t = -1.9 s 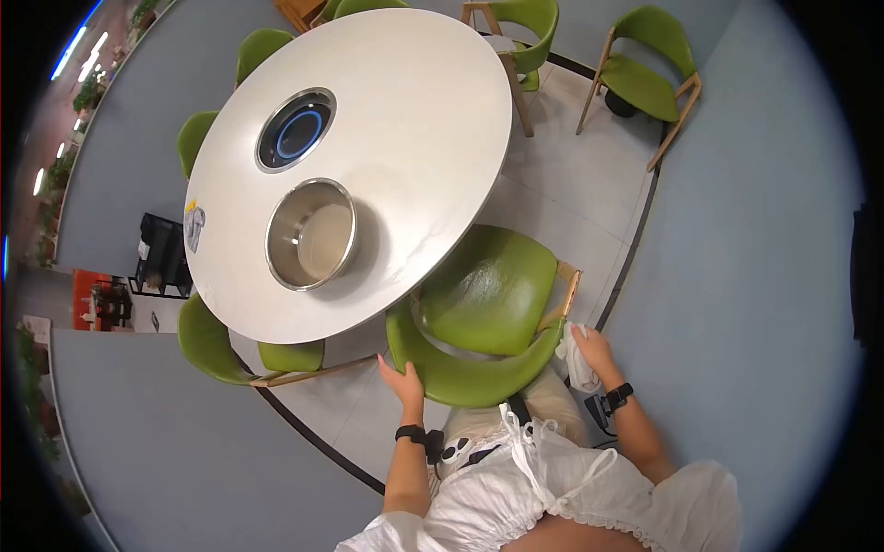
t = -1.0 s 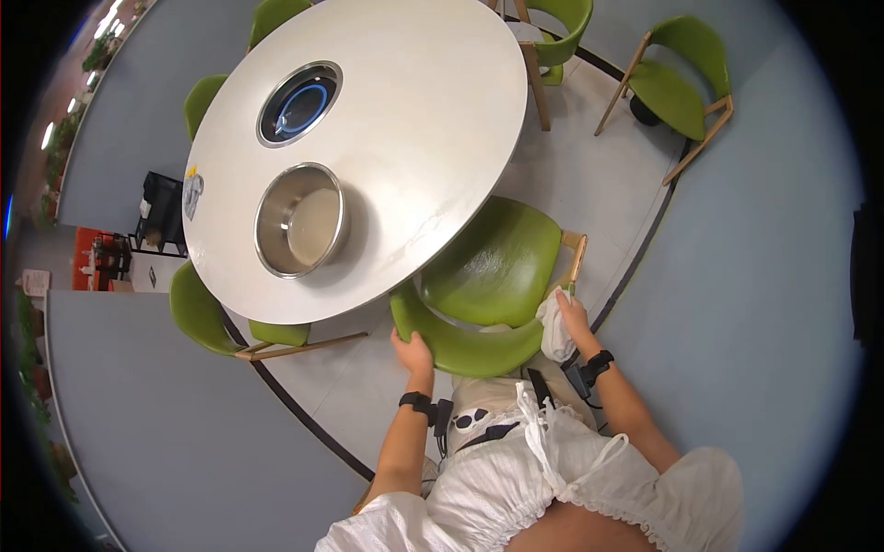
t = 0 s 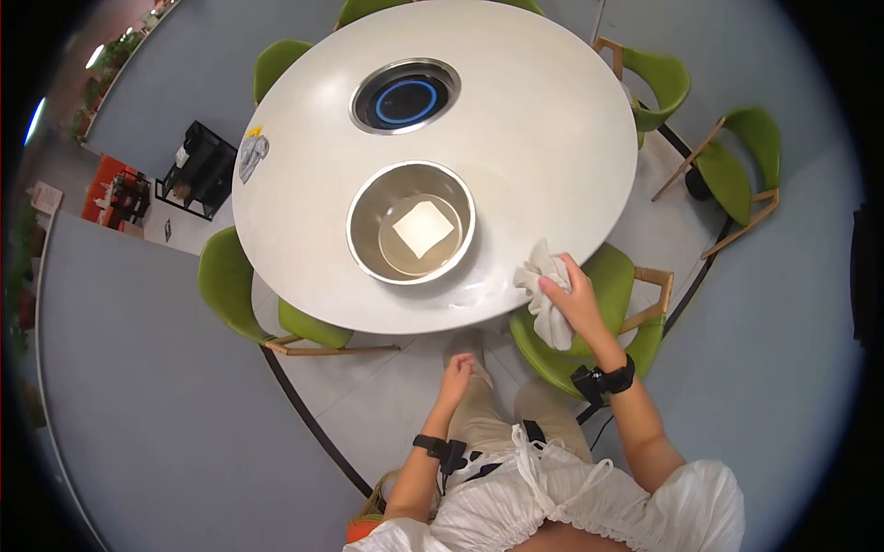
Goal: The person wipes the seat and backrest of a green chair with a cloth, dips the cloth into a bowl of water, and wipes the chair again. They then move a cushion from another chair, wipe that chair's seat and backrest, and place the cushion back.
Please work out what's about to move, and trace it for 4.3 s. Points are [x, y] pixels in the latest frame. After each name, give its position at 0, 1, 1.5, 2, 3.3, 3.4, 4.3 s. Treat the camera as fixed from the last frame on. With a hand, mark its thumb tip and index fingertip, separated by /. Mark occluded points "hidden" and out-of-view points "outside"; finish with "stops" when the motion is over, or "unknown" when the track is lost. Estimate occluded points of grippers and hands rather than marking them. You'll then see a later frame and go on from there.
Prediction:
white cloth: [546, 297] [491, 233] [636, 429] [616, 411] [664, 354] [663, 341] [629, 385]
green chair with wooden arms: [597, 317] [597, 317] [597, 317] [619, 339] [618, 332] [618, 331] [620, 346]
left hand: [467, 362]/[469, 356] [438, 324]/[446, 325] [577, 371]/[584, 365] [601, 413]/[629, 391] [591, 405]/[622, 388] [591, 405]/[622, 388] [593, 408]/[612, 381]
right hand: [542, 279]/[544, 264] [484, 229]/[491, 214] [639, 429]/[647, 427] [614, 410]/[619, 408] [669, 351]/[664, 352] [667, 337]/[662, 337] [635, 384]/[628, 383]

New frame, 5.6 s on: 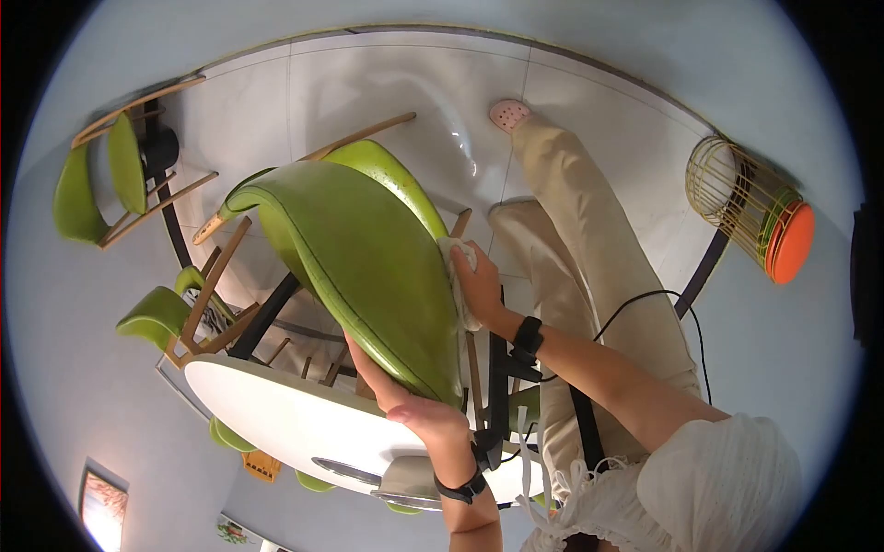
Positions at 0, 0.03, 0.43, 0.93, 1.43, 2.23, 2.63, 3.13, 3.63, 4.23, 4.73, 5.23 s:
white cloth: [460, 280] [460, 283] [453, 360] [479, 354] [496, 350] [449, 307] [378, 348] [382, 323] [419, 301] [435, 252] [433, 275] [421, 316]
green chair with wooden arms: [359, 262] [358, 262] [335, 180] stops
left hand: [377, 418]/[347, 320] [376, 418]/[346, 321] [347, 466]/[331, 417] [402, 394]/[396, 359] [401, 350]/[389, 311] [351, 323]/[348, 308] [346, 330]/[342, 321] [345, 336]/[337, 331] [353, 334]/[340, 332] [362, 338]/[354, 335] [363, 334]/[361, 333] [362, 337]/[362, 338]
right hand: [453, 251]/[456, 250] [455, 252]/[458, 251] [445, 350]/[445, 338] [471, 295]/[463, 297] [486, 282]/[477, 271] [449, 253]/[445, 247] [371, 350]/[374, 324] [347, 322]/[341, 301] [385, 314]/[390, 284] [412, 266]/[419, 252] [402, 277]/[406, 261] [394, 310]/[393, 296]

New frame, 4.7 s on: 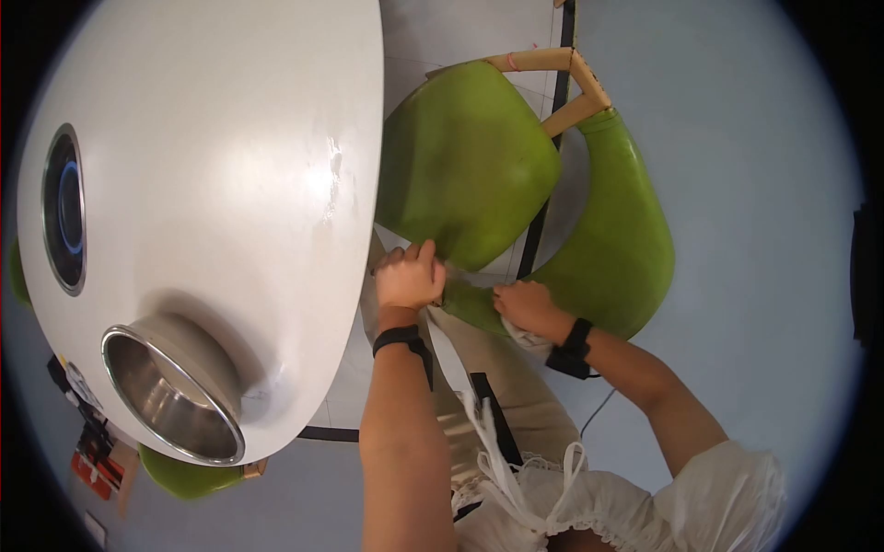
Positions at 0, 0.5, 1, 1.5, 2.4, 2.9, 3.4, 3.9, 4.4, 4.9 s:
white cloth: [524, 333] [528, 348] [487, 325] [491, 307] [507, 302] [639, 218] [574, 331] [647, 336] [639, 330] [637, 326]
green chair with wooden arms: [511, 186] [511, 186] [511, 186] [511, 186] [511, 186] [511, 186] [511, 186] [516, 193] [511, 190] [503, 205]
left hand: [430, 262]/[425, 256] [428, 262]/[423, 259] [430, 266]/[423, 258] [429, 262]/[424, 256] [429, 261]/[423, 256] [429, 261]/[425, 254] [427, 262]/[420, 255] [423, 271]/[423, 254] [403, 257]/[401, 257] [405, 285]/[403, 283]
right hand: [497, 298]/[503, 296] [496, 311]/[498, 304] [464, 277]/[470, 278] [461, 275]/[466, 272] [471, 279]/[474, 276] [605, 204]/[605, 201] [541, 308]/[537, 296] [653, 301]/[664, 293] stops

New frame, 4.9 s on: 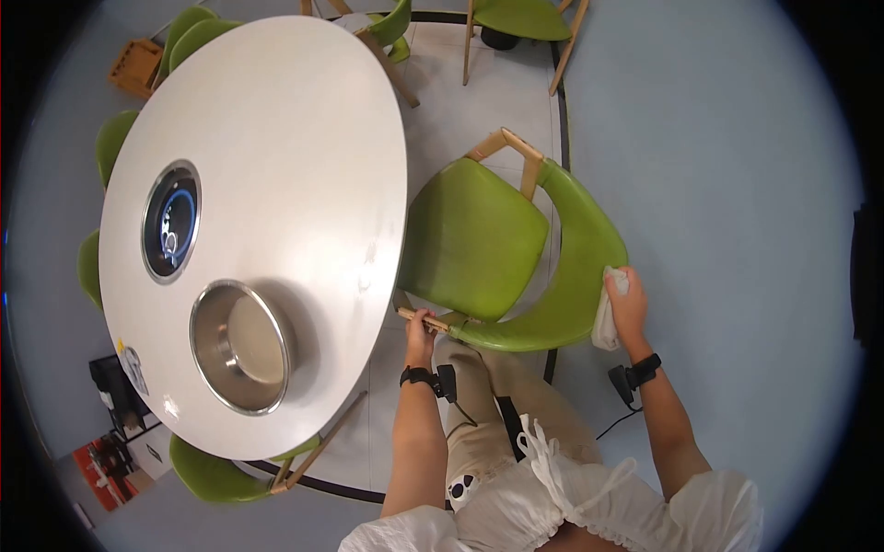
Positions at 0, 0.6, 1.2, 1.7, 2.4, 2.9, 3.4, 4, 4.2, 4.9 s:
white cloth: [608, 310] [555, 287] [592, 261] [624, 210] [620, 161] [591, 75] outside [315, 77] [306, 62] [290, 32]
green chair with wooden arms: [500, 253] [452, 278] [465, 265] stops
stainless steel bowl: [242, 346] [242, 346] [241, 348] [238, 346] [266, 251] [305, 110] [301, 64] [299, 75] stops
left hand: [425, 309]/[424, 309] [404, 353]/[400, 352] [271, 387]/[277, 372] [264, 382]/[273, 373] [327, 241]/[322, 291] [366, 105]/[356, 127] [345, 62]/[340, 84] [329, 83]/[340, 89] [328, 84]/[338, 92] [322, 89]/[331, 99]
right hand: [609, 278]/[619, 275] [545, 249]/[556, 243] [567, 236]/[566, 231] [601, 180]/[603, 179] [598, 140]/[600, 135] [567, 55]/[569, 59] outside [312, 87]/[290, 90] [300, 71]/[278, 76] [307, 32]/[282, 32]

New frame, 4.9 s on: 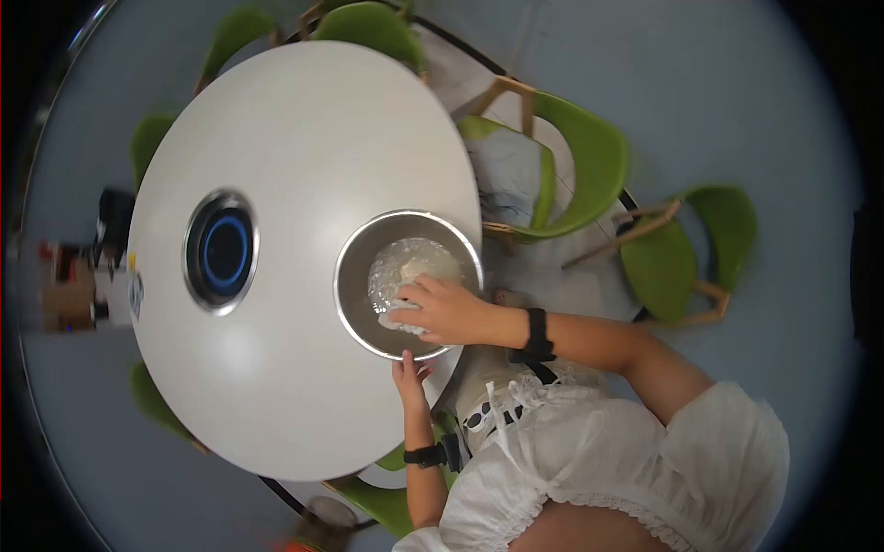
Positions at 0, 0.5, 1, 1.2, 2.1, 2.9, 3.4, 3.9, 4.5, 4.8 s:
white cloth: [405, 317] [570, 272] [714, 293] [718, 288] [685, 254] [671, 233] [676, 231] [644, 243] [680, 236] [658, 255]
left hand: [404, 352]/[409, 349] [355, 345]/[356, 347] [367, 314]/[345, 304] [584, 203]/[568, 191] [682, 216]/[683, 193] [675, 212]/[678, 193] stops
right hand: [421, 332]/[395, 319] [566, 300]/[564, 276] [719, 281]/[723, 276] [722, 278]/[727, 272] [678, 260]/[688, 255] [670, 231]/[671, 222] [678, 224]/[681, 225] [640, 239]/[643, 228] [677, 238]/[682, 225] [653, 259]/[657, 244]

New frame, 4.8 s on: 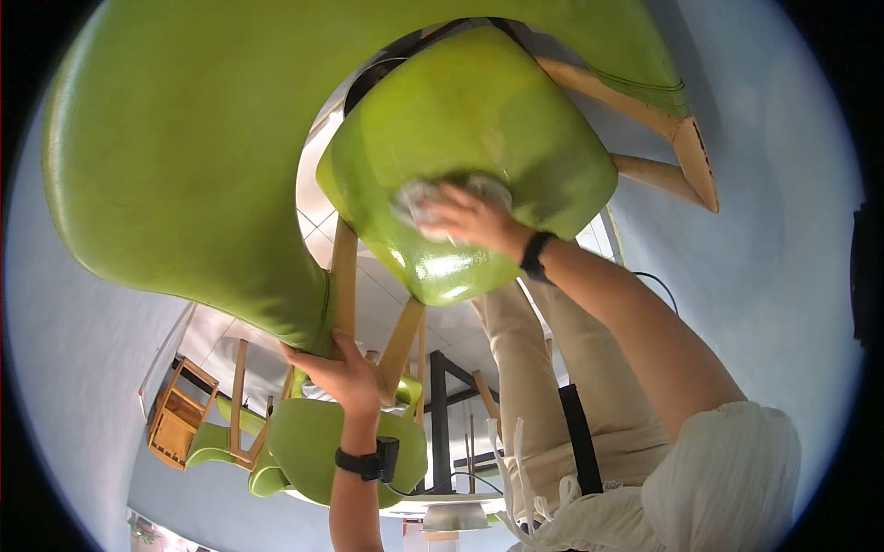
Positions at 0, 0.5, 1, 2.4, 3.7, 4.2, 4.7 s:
white cloth: [445, 204] [467, 156] [521, 106] [355, 215] [570, 174] [458, 244] [511, 217]
right hand: [454, 217]/[418, 225] [478, 174]/[451, 164] [525, 122]/[508, 88] [339, 234]/[316, 219] [575, 192]/[573, 159] [463, 269]/[444, 250] [527, 230]/[502, 216]

